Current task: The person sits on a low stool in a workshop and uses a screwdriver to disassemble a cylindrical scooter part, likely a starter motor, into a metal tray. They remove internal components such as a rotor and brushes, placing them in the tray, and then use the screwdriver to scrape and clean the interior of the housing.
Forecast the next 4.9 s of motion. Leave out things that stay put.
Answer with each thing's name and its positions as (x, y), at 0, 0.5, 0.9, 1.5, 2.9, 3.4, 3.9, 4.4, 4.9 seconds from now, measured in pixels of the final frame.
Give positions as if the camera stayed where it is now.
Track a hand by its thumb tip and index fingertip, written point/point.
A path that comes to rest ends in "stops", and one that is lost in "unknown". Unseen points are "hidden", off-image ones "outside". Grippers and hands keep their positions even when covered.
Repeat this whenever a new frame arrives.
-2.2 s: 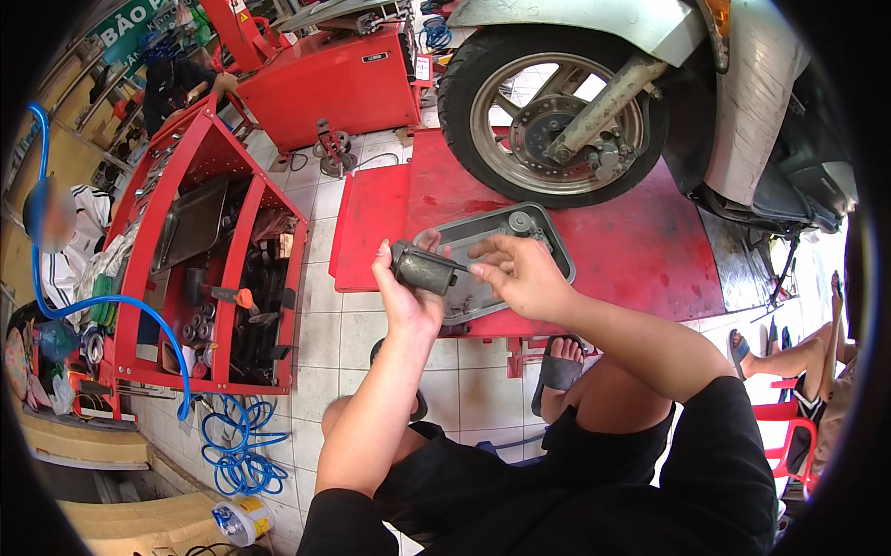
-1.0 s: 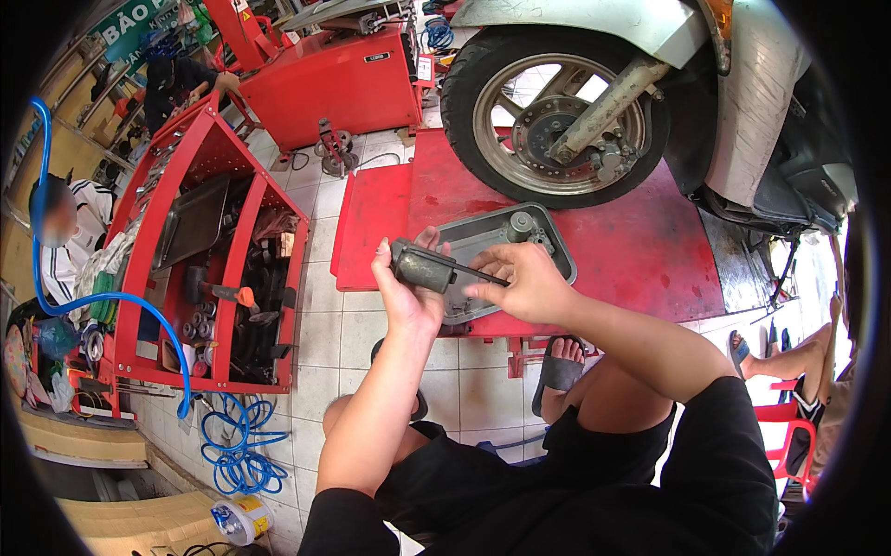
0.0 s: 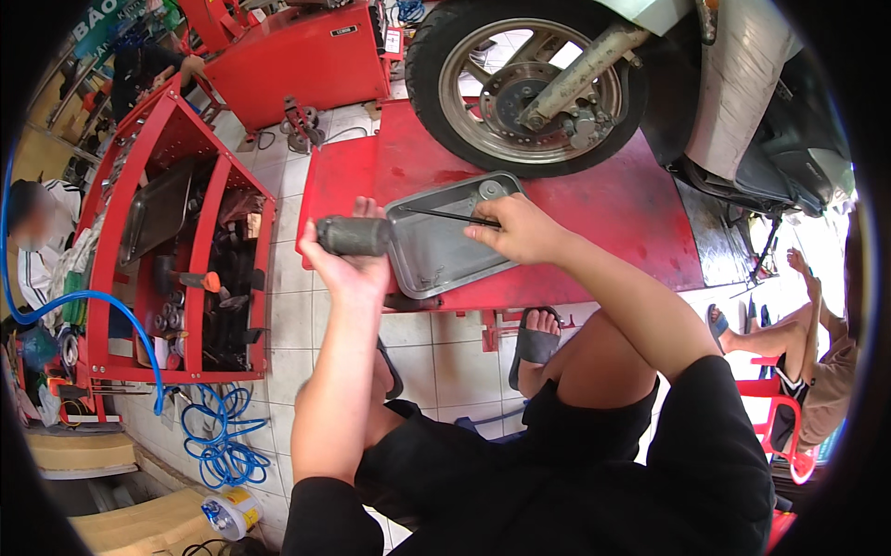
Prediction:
grey cylindrical starter motor: (352, 236) (336, 239) (343, 231) (380, 223) (408, 220) stops
long black screwdriver bit: (452, 217) (427, 275) (425, 282) (483, 181) (389, 230) (391, 243) (394, 253) (393, 249) (398, 254)
left hand: (307, 223)/(342, 210) (288, 226)/(324, 213) (287, 224)/(336, 198) (321, 206)/(366, 198) (376, 210)/(403, 201) stops
right hand: (470, 237)/(480, 232) (441, 278)/(442, 268) (440, 280)/(435, 272) (456, 209)/(457, 195) (410, 236)/(418, 215) (418, 234)/(422, 221) stops

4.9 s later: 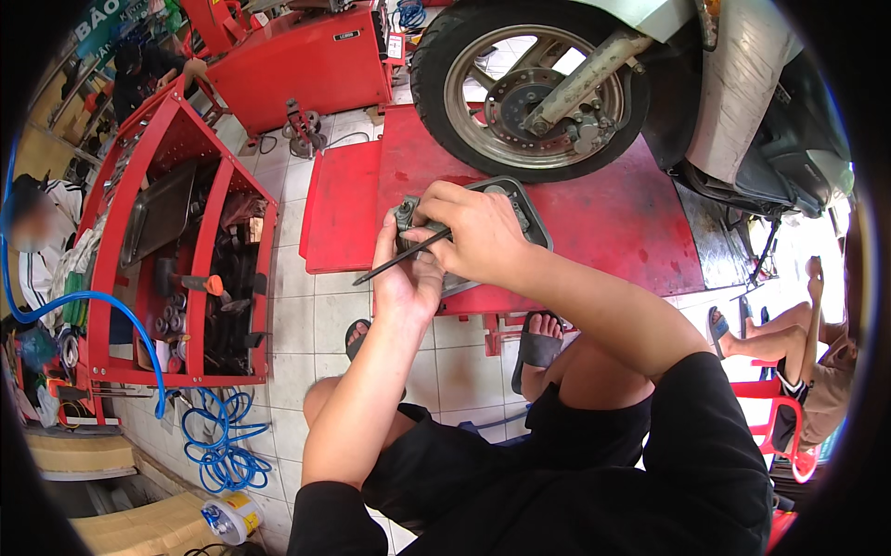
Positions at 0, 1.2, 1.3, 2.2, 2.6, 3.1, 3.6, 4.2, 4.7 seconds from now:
long black screwdriver bit: (402, 257) (434, 219) stops
left hand: (385, 216)/(406, 209) (345, 213)/(375, 207) stops
right hand: (417, 239)/(427, 225) (468, 223)/(475, 206) (466, 224)/(473, 207) (465, 227)/(470, 212) (462, 224)/(462, 207) (464, 227)/(457, 206) stops

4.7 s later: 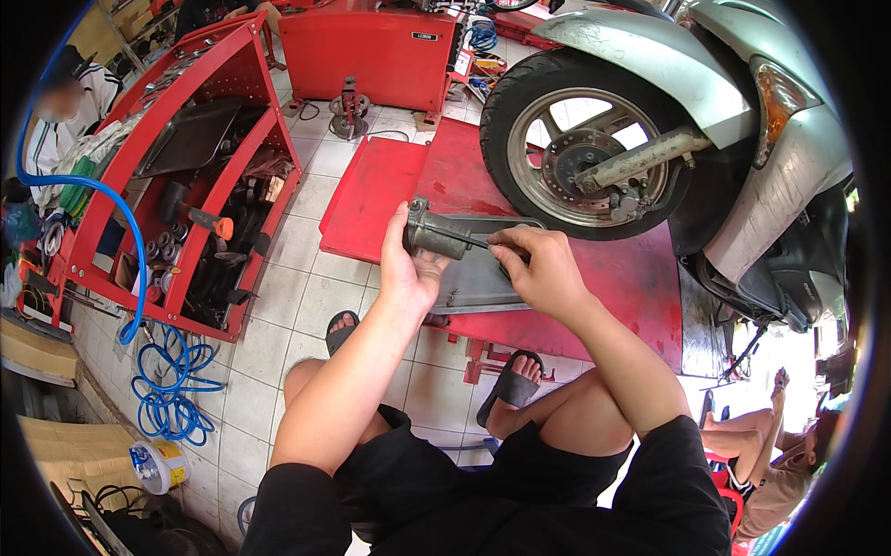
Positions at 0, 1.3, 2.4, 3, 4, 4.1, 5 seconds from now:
grey cylindrical starter motor: (436, 234) (438, 236) (439, 235) (435, 235) (437, 235) (443, 236) (400, 228)
long black screwdriver bit: (473, 242) (471, 246) (475, 243) (474, 241) (474, 245) (481, 244) (450, 243)
left hand: (400, 203)/(419, 209) (403, 206)/(420, 208) (403, 207)/(419, 209) (401, 204)/(421, 209) (403, 209)/(423, 210) (401, 209)/(422, 210) (376, 205)/(391, 204)
right hand: (500, 259)/(497, 234) (496, 264)/(495, 238) (501, 254)/(500, 230) (500, 259)/(503, 237) (498, 255)/(500, 245) (498, 257)/(498, 249) (462, 260)/(476, 254)

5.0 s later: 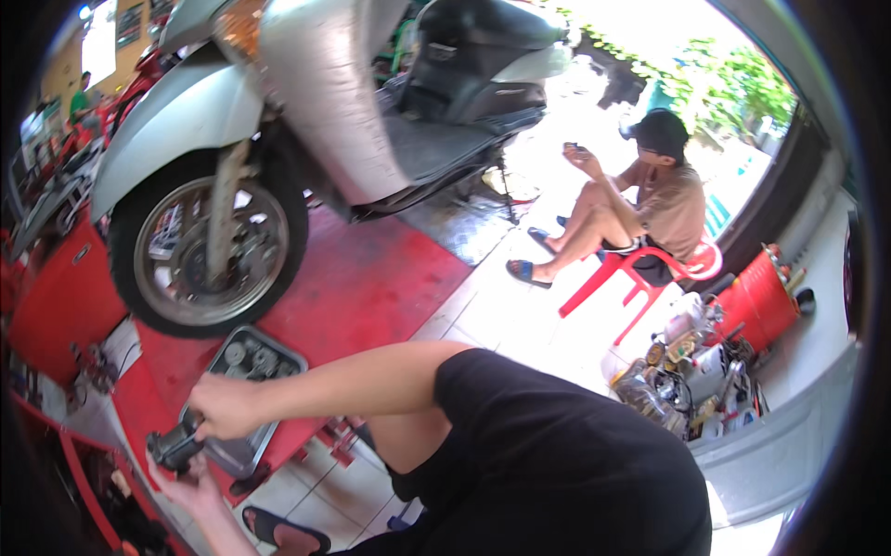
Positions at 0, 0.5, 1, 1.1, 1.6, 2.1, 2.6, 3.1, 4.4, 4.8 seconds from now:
grey cylindrical starter motor: (175, 446) (178, 441) (184, 441) (178, 444) (176, 440) (177, 439) (175, 438) (176, 440) (145, 455) (156, 450)
long black screwdriver bit: (191, 438) (200, 423) (206, 433) (200, 434) (199, 429) (191, 424) (193, 427) (200, 429) (226, 424) (201, 480)
left hand: (147, 451)/(157, 435) (151, 448)/(158, 433) (150, 452)/(161, 434) (146, 455)/(157, 436) (145, 452)/(156, 434) (144, 450)/(155, 433) (143, 450)/(157, 431) (141, 452)/(151, 433) (117, 475)/(126, 444) (126, 466)/(136, 437)
right hand: (206, 440)/(212, 423) (214, 429)/(213, 412) (220, 434)/(226, 423) (216, 435)/(220, 420) (218, 421)/(215, 417) (212, 414)/(207, 409) (212, 418)/(208, 411) (213, 420)/(214, 416) (239, 424)/(230, 415) (198, 476)/(182, 465)

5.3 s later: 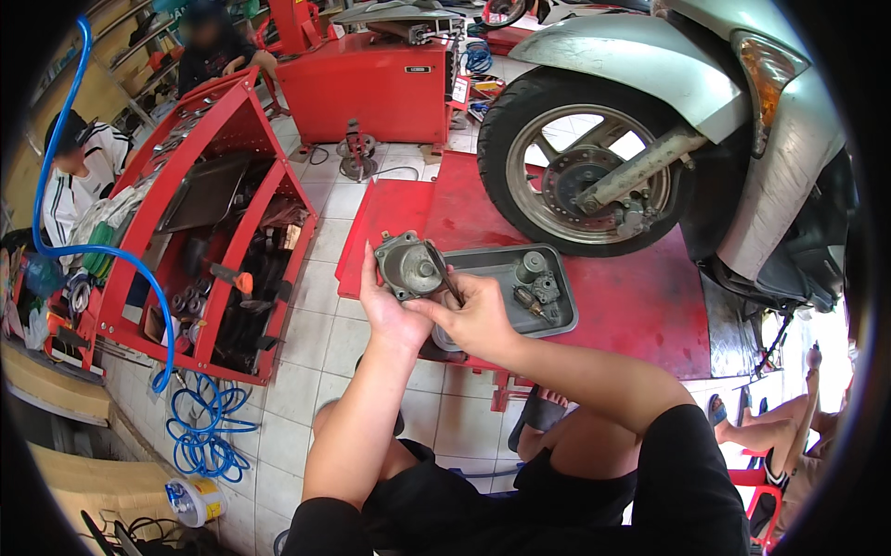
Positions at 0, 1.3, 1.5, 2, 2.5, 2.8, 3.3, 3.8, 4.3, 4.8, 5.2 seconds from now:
grey cylindrical starter motor: (412, 265) (412, 258) (413, 259) (416, 259) (414, 260) (417, 260) (396, 256) (392, 256) (405, 262) (373, 280) (375, 264)
long black screwdriver bit: (443, 268) (448, 256) (448, 256) (452, 254) (451, 255) (453, 253) (484, 210) (521, 269) (497, 245) (425, 253) (438, 233)
left hand: (364, 247)/(409, 234) (370, 251)/(408, 237) (363, 251)/(409, 238) (363, 250)/(406, 237) (368, 249)/(407, 236) (367, 249)/(408, 236) (361, 252)/(394, 238) (357, 256)/(396, 242) (369, 259)/(408, 247) (379, 252)/(388, 239) (371, 241)/(386, 230)
right hand: (417, 307)/(427, 294) (414, 294)/(426, 283) (417, 292)/(432, 290) (416, 292)/(432, 289) (418, 294)/(431, 286) (418, 291)/(429, 284) (477, 259)/(491, 221) (521, 250)/(490, 225) (480, 260)/(476, 255) (419, 274)/(435, 263) (430, 262)/(439, 252)

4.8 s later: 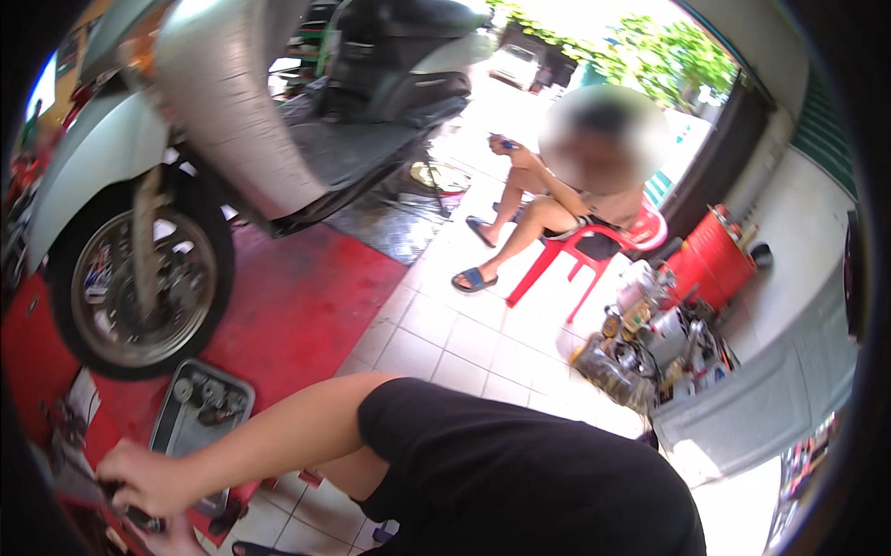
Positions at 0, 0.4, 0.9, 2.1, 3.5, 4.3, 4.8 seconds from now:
grey cylindrical starter motor: (142, 516) (134, 501) (135, 491) (142, 484) (152, 517) (154, 484) (153, 482)
long black screwdriver bit: (111, 486) (103, 461) (105, 438) (115, 438) (106, 479) (138, 436) (125, 445)
left hand: (120, 495)/(115, 478) (114, 489)/(110, 469) (119, 486)/(122, 460) (125, 500)/(130, 463) (126, 503)/(126, 484) (134, 498)/(139, 466) (133, 499)/(137, 465)
right hand: (125, 502)/(121, 486) (122, 485)/(117, 473) (126, 457)/(117, 441) (131, 472)/(118, 462) (138, 504)/(108, 473) (153, 472)/(129, 457) (137, 477)/(122, 460)

